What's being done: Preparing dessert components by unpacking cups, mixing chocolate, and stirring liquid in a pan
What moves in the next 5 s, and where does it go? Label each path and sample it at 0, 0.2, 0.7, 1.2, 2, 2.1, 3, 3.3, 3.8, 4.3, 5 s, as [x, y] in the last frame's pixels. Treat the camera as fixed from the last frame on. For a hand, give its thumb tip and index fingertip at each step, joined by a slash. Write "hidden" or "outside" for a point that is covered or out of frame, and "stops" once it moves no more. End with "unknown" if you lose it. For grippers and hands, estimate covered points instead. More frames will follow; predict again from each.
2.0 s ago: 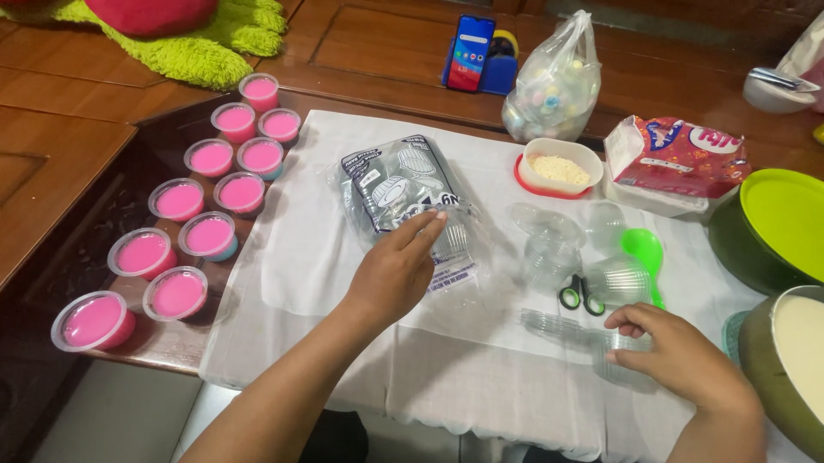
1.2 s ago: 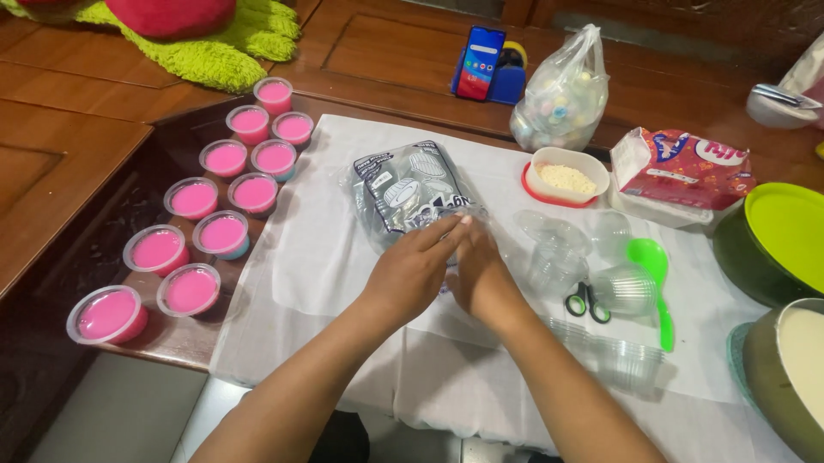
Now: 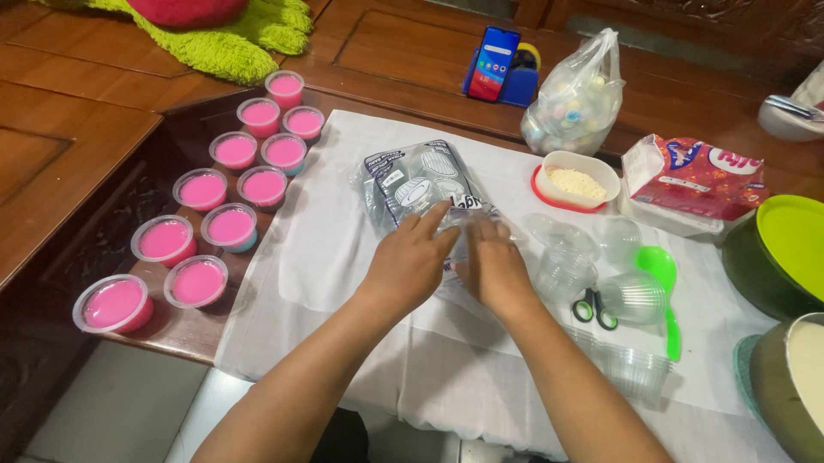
stack of clear lidded cups: hidden hidden hidden hidden hidden [465, 254] [467, 273] [471, 286] [474, 282] [526, 323] [525, 372]
left hand: [437, 245]/[454, 231] [443, 239]/[458, 208] [441, 243]/[461, 201] [439, 244]/[460, 201] [438, 245]/[459, 204] [438, 244]/[460, 204] [437, 248]/[461, 205] [436, 253]/[462, 210] [430, 254]/[460, 210] [433, 258]/[459, 236] [420, 244]/[448, 214]
right hand: [456, 270]/[465, 227] [458, 268]/[467, 221] [454, 262]/[469, 213] [454, 262]/[467, 213] [464, 274]/[470, 221] [470, 276]/[472, 225] [479, 309]/[479, 256] [474, 312]/[478, 270] [481, 311]/[478, 261] [521, 351]/[545, 306] [524, 405]/[521, 350]

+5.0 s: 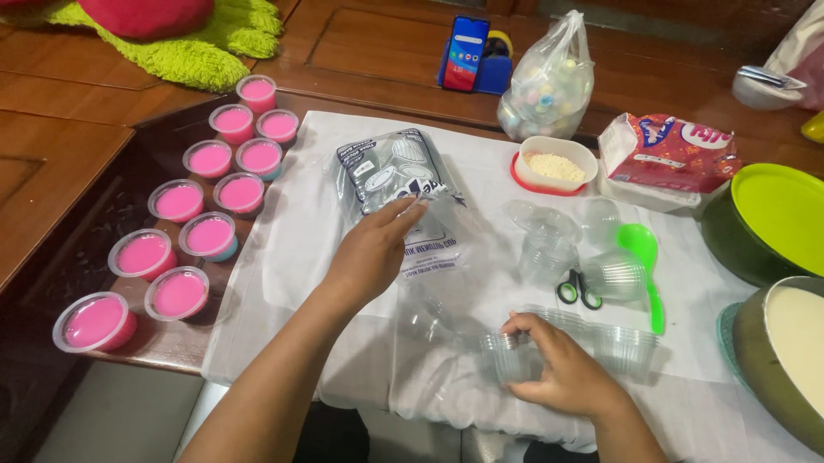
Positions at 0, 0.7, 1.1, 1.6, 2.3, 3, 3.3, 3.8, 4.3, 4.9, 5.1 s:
stack of clear lidded cups: [512, 356] [499, 339] [505, 346] stops
stack of clear lidded cups: hidden hidden hidden hidden [455, 220] [455, 241] [564, 259] [494, 200] [478, 219] [489, 229] [489, 229]
left hand: [399, 237]/[424, 205] [399, 249]/[430, 201] [407, 248]/[441, 200] [408, 247]/[440, 204] [404, 249]/[436, 205] [396, 247]/[428, 203] [390, 244]/[415, 229] [349, 226]/[366, 198] [393, 236]/[400, 217] [414, 249]/[432, 246] [397, 245]/[428, 224]
right hand: [514, 388]/[507, 335] [495, 378]/[492, 313] [456, 282]/[452, 258] [434, 231]/[439, 208] [421, 221]/[431, 209] [451, 293]/[446, 252] [569, 292]/[559, 234] [477, 213]/[502, 176] [483, 216]/[493, 189] [447, 266]/[451, 231] [439, 279]/[435, 261]

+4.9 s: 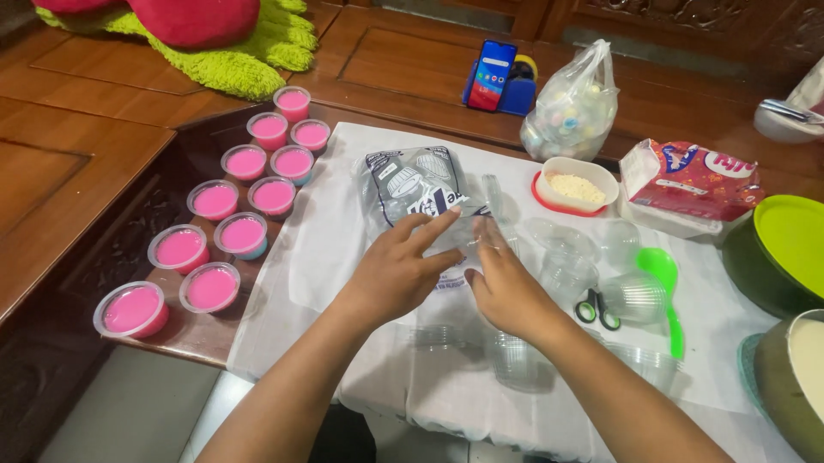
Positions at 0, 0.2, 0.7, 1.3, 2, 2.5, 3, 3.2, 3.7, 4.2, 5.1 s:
printed plastic bag of cups: [418, 202] [417, 204] [419, 213] [418, 210] [421, 174] [410, 174] [418, 137] [411, 106] [395, 102] [396, 108] [401, 110]
stack of clear lidded cups: [635, 297] [635, 297] [635, 297] [635, 297] [635, 297] hidden hidden hidden hidden hidden [650, 291]
left hand: [438, 256]/[456, 254] [421, 252]/[452, 233] [405, 231]/[357, 211] [404, 266]/[389, 256] [394, 162]/[383, 140] [364, 192]/[340, 149] [367, 146]/[379, 95] [361, 117]/[375, 69] [359, 123]/[367, 80] [373, 155]/[360, 117] [484, 281]/[489, 232]
right hand: [468, 274]/[473, 241] [461, 287]/[457, 268] [448, 271]/[450, 274] [472, 246]/[486, 234] [461, 149]/[464, 140] [442, 196]/[454, 115] [454, 172]/[450, 117] [446, 140]/[440, 95] [442, 130]/[417, 99] [430, 155]/[419, 122] [664, 302]/[658, 269]

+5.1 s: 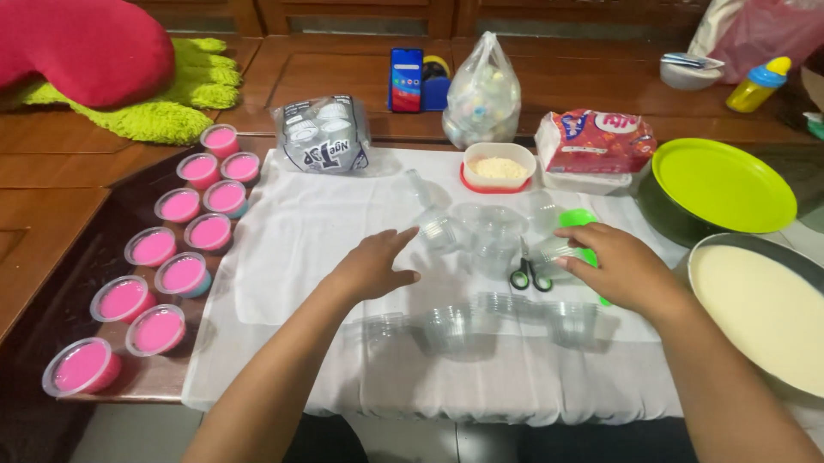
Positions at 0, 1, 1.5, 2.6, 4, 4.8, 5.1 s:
stack of clear lidded cups: [572, 322] [572, 322] [572, 322] [572, 322] [619, 315] [631, 314] [631, 314]
stack of clear lidded cups: [449, 328] [449, 328] [449, 328] [449, 328] [494, 320] [442, 309] [512, 260]
stack of clear lidded cups: [440, 231] [495, 224] [502, 224] [558, 221] [519, 232] stops
stack of clear lidded cups: [556, 257] [593, 243] [607, 248] stops
stack of clear lidded cups: [496, 238] [496, 238] [522, 252] [571, 224] [562, 225] stops
green plastic ladle: [578, 225] [624, 221] [625, 239] stops
left hand: [414, 276]/[414, 231] [485, 242]/[491, 228] [489, 244]/[500, 227] [529, 259]/[542, 249] [496, 310]/[499, 302] [360, 274]/[338, 244] [293, 296]/[271, 279]
right hand: [567, 264]/[561, 236] [602, 252]/[615, 226] [540, 267]/[537, 247] [576, 249]/[578, 231] [617, 294]/[617, 270] [484, 318]/[479, 307] [536, 278]/[531, 270]

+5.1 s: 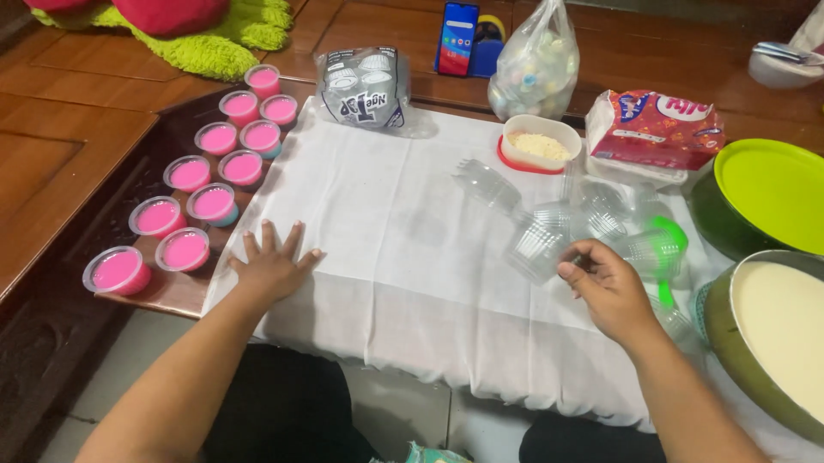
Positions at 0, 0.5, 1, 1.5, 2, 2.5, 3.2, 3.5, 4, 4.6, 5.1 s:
green bowl of chocolate crumbs: [761, 206] [761, 206] [761, 206] [759, 213] [764, 216] [786, 211] [661, 117] [496, 168] [513, 197] stops
lime green plate lid: [774, 193] [774, 193] [774, 193] [771, 199] [776, 204] [798, 197] [679, 86] [503, 153] [517, 185] [685, 150] [781, 186]
stack of clear lidded cups: [538, 244] [544, 275] [552, 293] stops
left hand: [315, 247]/[296, 227] [316, 302]/[291, 239] [509, 302]/[530, 243] [503, 300]/[511, 243] [716, 181]/[686, 170] [772, 141]/[739, 166] [570, 22]/[595, 58] [432, 90]/[447, 130] [439, 131]/[459, 169] [459, 170]/[452, 168] [459, 191]/[455, 166]
right hand: [560, 267]/[557, 258] [557, 292]/[557, 280] [608, 282]/[615, 247] outside outside outside [793, 128]/[803, 102] [570, 186]/[571, 176] [582, 209]/[588, 205] [793, 164]/[800, 155] outside

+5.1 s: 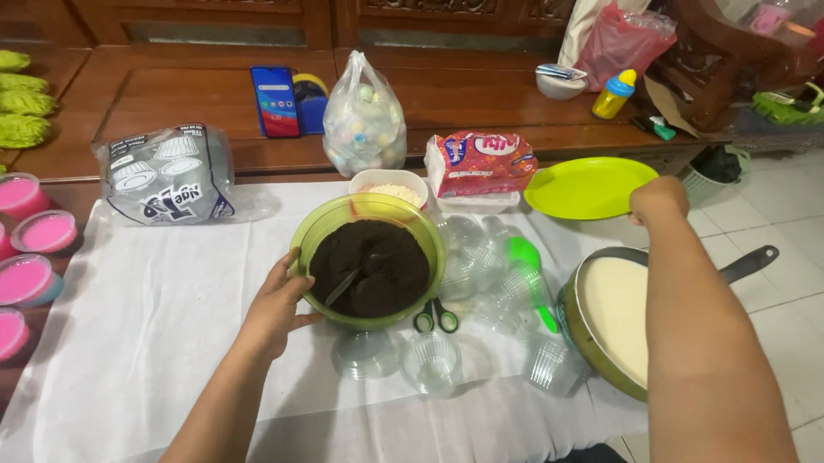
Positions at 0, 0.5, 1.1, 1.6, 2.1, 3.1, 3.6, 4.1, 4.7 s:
green bowl of chocolate crumbs: [367, 261] [368, 256] [366, 261] [383, 257] stops
lime green plate lid: [591, 188] [568, 215] [563, 222] stops
stack of clear lidded cups: [433, 364] [433, 364] [433, 364] [433, 364] [433, 364] [441, 374] [448, 374] [389, 330] [384, 328]
left hand: [308, 281]/[299, 248] [307, 279]/[298, 246] [313, 278]/[293, 248] [332, 279]/[306, 249] [317, 321]/[322, 316] [430, 382]/[433, 375] [408, 407]/[390, 349] [366, 382]/[373, 419] [359, 381]/[367, 416]
right hand: [645, 204]/[646, 206] [628, 228]/[637, 224] [467, 257]/[465, 252] [449, 257]/[456, 245] [487, 312]/[475, 295] [457, 378]/[454, 377] [494, 413]/[499, 402] [559, 234]/[549, 226] [538, 265]/[539, 269]

